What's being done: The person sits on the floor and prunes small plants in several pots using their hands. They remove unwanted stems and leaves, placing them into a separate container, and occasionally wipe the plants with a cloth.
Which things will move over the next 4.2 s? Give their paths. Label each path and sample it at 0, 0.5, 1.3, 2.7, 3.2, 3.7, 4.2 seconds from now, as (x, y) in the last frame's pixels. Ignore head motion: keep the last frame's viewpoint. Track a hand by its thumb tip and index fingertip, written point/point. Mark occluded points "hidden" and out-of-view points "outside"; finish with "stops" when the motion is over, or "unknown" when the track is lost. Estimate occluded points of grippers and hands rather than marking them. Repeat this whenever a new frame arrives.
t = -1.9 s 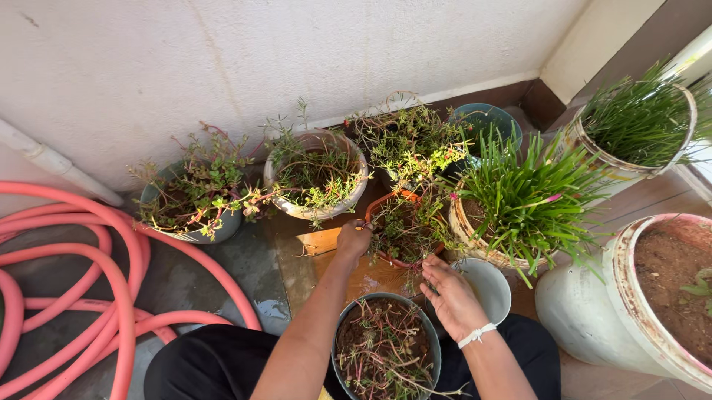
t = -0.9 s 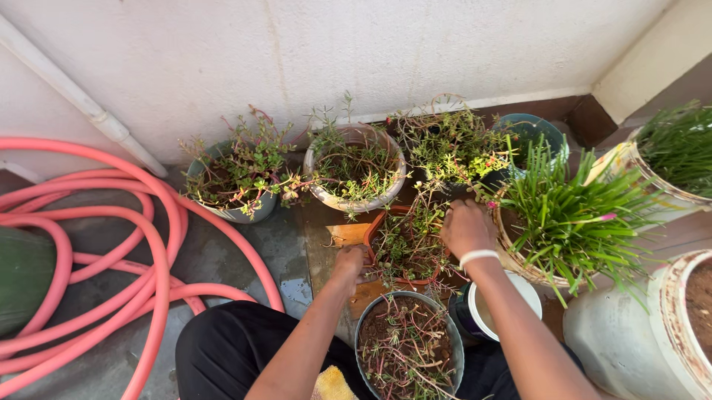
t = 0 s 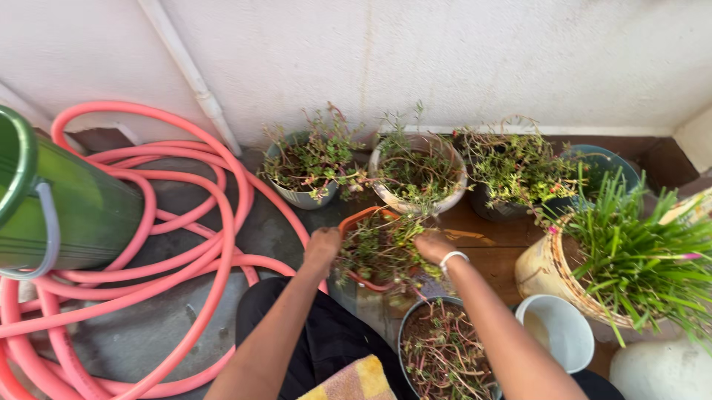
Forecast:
orange pot with trailing plant: (378, 248) (360, 250) (460, 263) (473, 255) stops
gray-green pot with leafy succulent: (304, 169) (304, 169) (304, 169) (303, 171) (301, 168) (300, 174) (313, 198)
left hand: (334, 229)/(329, 230) (317, 231)/(318, 236) (426, 240)/(419, 245) (266, 167)/(267, 167) (263, 169)/(263, 162) (269, 184)/(266, 187) (284, 212)/(276, 209)
right hand: (418, 240)/(421, 242) (399, 238)/(408, 241) (499, 258)/(508, 262) (327, 187)/(327, 198) (320, 187)/(327, 195) (328, 190)/(330, 197) (347, 210)/(348, 215)

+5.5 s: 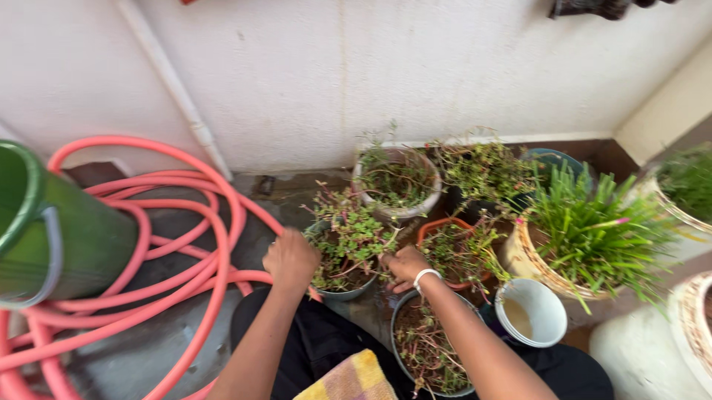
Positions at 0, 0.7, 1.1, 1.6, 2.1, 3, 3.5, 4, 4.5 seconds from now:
orange pot with trailing plant: (453, 252) (449, 255) (451, 258) (463, 242) (416, 181) (275, 186) (280, 194) (272, 193) (272, 193)
left hand: (308, 248)/(298, 245) (429, 233)/(420, 245) (431, 233)/(416, 243) (456, 214)/(435, 224) (387, 141)/(374, 155) (231, 153)/(238, 175) (248, 152)/(225, 169) (319, 145)/(297, 150) (372, 284)/(371, 286)
right hand: (383, 257)/(393, 269) (485, 256)/(493, 265) (483, 256)/(491, 263) (497, 239)/(504, 255) (452, 150)/(471, 173) (300, 163)/(312, 176) (294, 175)/(306, 178) (372, 153)/(387, 147) (433, 278)/(434, 270)

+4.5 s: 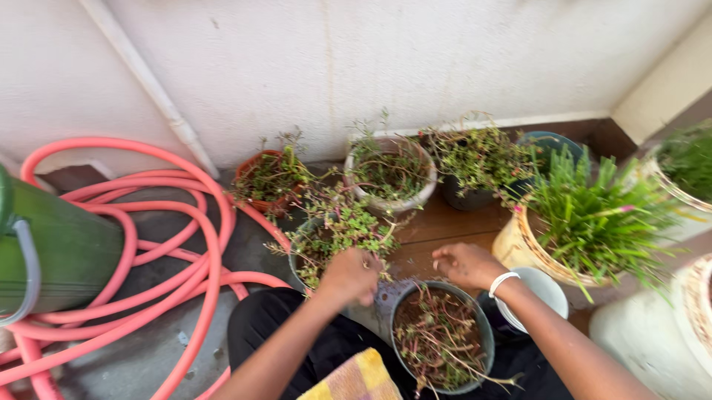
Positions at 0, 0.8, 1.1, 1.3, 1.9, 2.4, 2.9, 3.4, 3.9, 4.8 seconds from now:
gray-green pot with leafy succulent: (332, 247) (332, 247) (332, 247) (332, 247) (332, 247) (332, 247) (334, 253) (383, 287) (432, 315) (422, 293)
gray pot with bare stems: (442, 336) (440, 327) (445, 290) (459, 252) (464, 228) stops
left hand: (374, 272)/(374, 274) (392, 319)/(390, 303) (401, 285)/(394, 271) (429, 259)/(412, 240) (443, 216)/(420, 199) (287, 268)/(283, 270) (293, 257)/(289, 240) (338, 289)/(335, 291) (382, 320)/(379, 320) (355, 190)/(358, 193)
right hand: (436, 263)/(437, 255) (465, 289)/(456, 282) (466, 257)/(458, 254) (483, 228)/(476, 223) (487, 204)/(489, 193) (376, 285)/(376, 293) (371, 263)/(371, 251) (415, 299)/(412, 295) (470, 329)/(468, 322) (423, 155)/(421, 146)

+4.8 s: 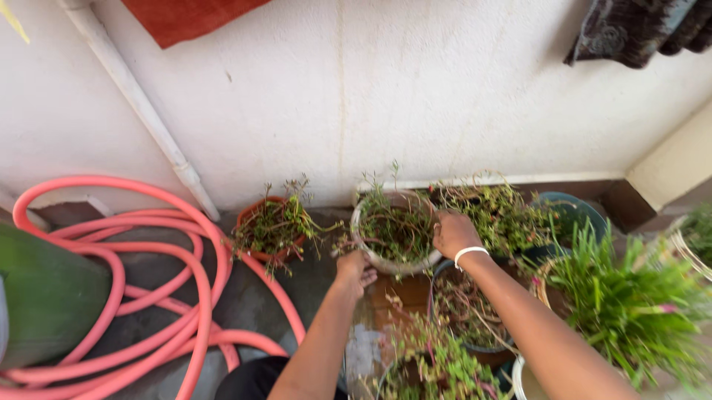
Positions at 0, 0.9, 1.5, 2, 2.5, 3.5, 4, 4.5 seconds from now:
white round pot with plant: (397, 230) (389, 257) (348, 302) (333, 311) (329, 304) stops
black pot with flowering plant: (492, 218) (492, 218) (492, 218) (492, 218) (486, 218) (481, 225) (426, 223) (423, 226)
left hand: (365, 254)/(368, 257) (349, 275)/(352, 279) (294, 299)/(298, 307) (288, 293)/(270, 294) (434, 231)/(419, 236) (458, 233)/(450, 231) (394, 226)/(385, 224) (385, 226)/(380, 232)
right hand: (439, 226)/(437, 215) (408, 215)/(414, 221) (374, 247)/(389, 267) (375, 258)/(388, 272) (520, 206)/(520, 205) (508, 214)/(506, 214) (471, 217)/(471, 213) (477, 236)/(481, 250)

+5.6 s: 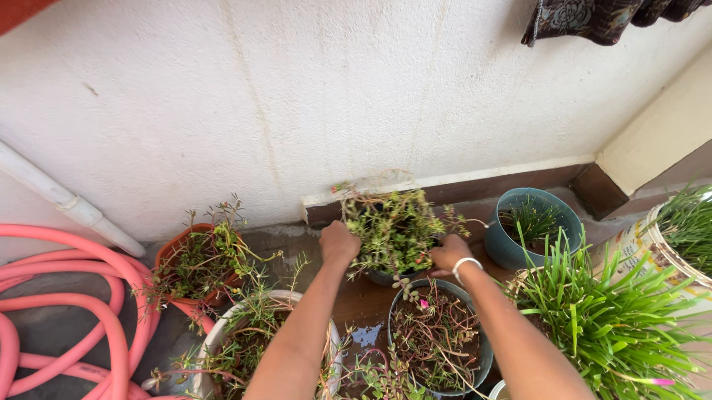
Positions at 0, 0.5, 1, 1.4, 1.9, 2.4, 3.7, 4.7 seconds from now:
gray pot with bare stems: (439, 336) (439, 336) (439, 336) (443, 343) (440, 350) (442, 343) stops
black pot with flowering plant: (394, 236) (420, 232) (427, 239) (429, 233) (429, 233) (427, 232) (318, 239) (311, 239)
left hand: (352, 240)/(344, 237) (383, 254)/(376, 255) (413, 274)/(395, 282) (400, 307)/(391, 312) (409, 296)/(404, 294) (396, 244)/(392, 252) (285, 246)/(276, 248) (468, 278)/(456, 254)
right hand: (433, 252)/(439, 245) (460, 241)/(465, 236) (467, 234)/(478, 229) (474, 303)/(476, 293) (475, 308)/(473, 309) (462, 256)/(465, 251) (351, 263)/(354, 263) (649, 366)/(632, 340)

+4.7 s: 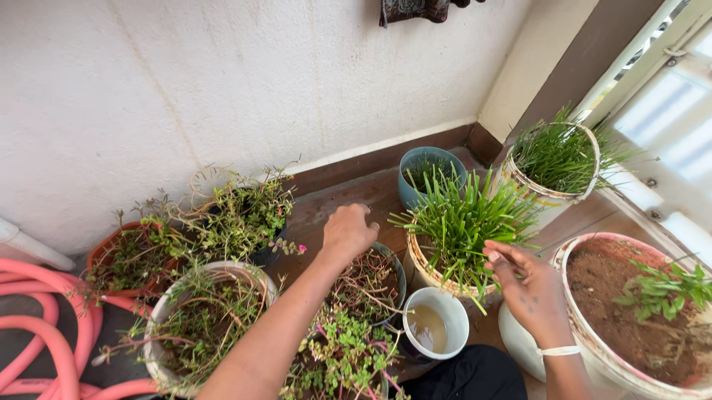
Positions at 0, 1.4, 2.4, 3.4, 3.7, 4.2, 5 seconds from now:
teal pot with short grass: (432, 177) (386, 195) (328, 211) stops
cream bucket with long green leaves: (458, 239) (458, 239) (458, 239) (461, 240) (456, 244) (458, 234) (425, 180)
left hand: (376, 227)/(366, 210) (359, 206)/(357, 208) (302, 227)/(295, 228) (396, 237)/(393, 234) (408, 251)/(402, 245) (415, 242)/(406, 246) (386, 185)/(381, 187)
right hand: (498, 255)/(489, 241) (410, 169)/(407, 170) (342, 236)/(343, 238) (538, 266)/(525, 275) (491, 296)/(485, 289) (489, 285)/(481, 277) (458, 212)/(452, 211)

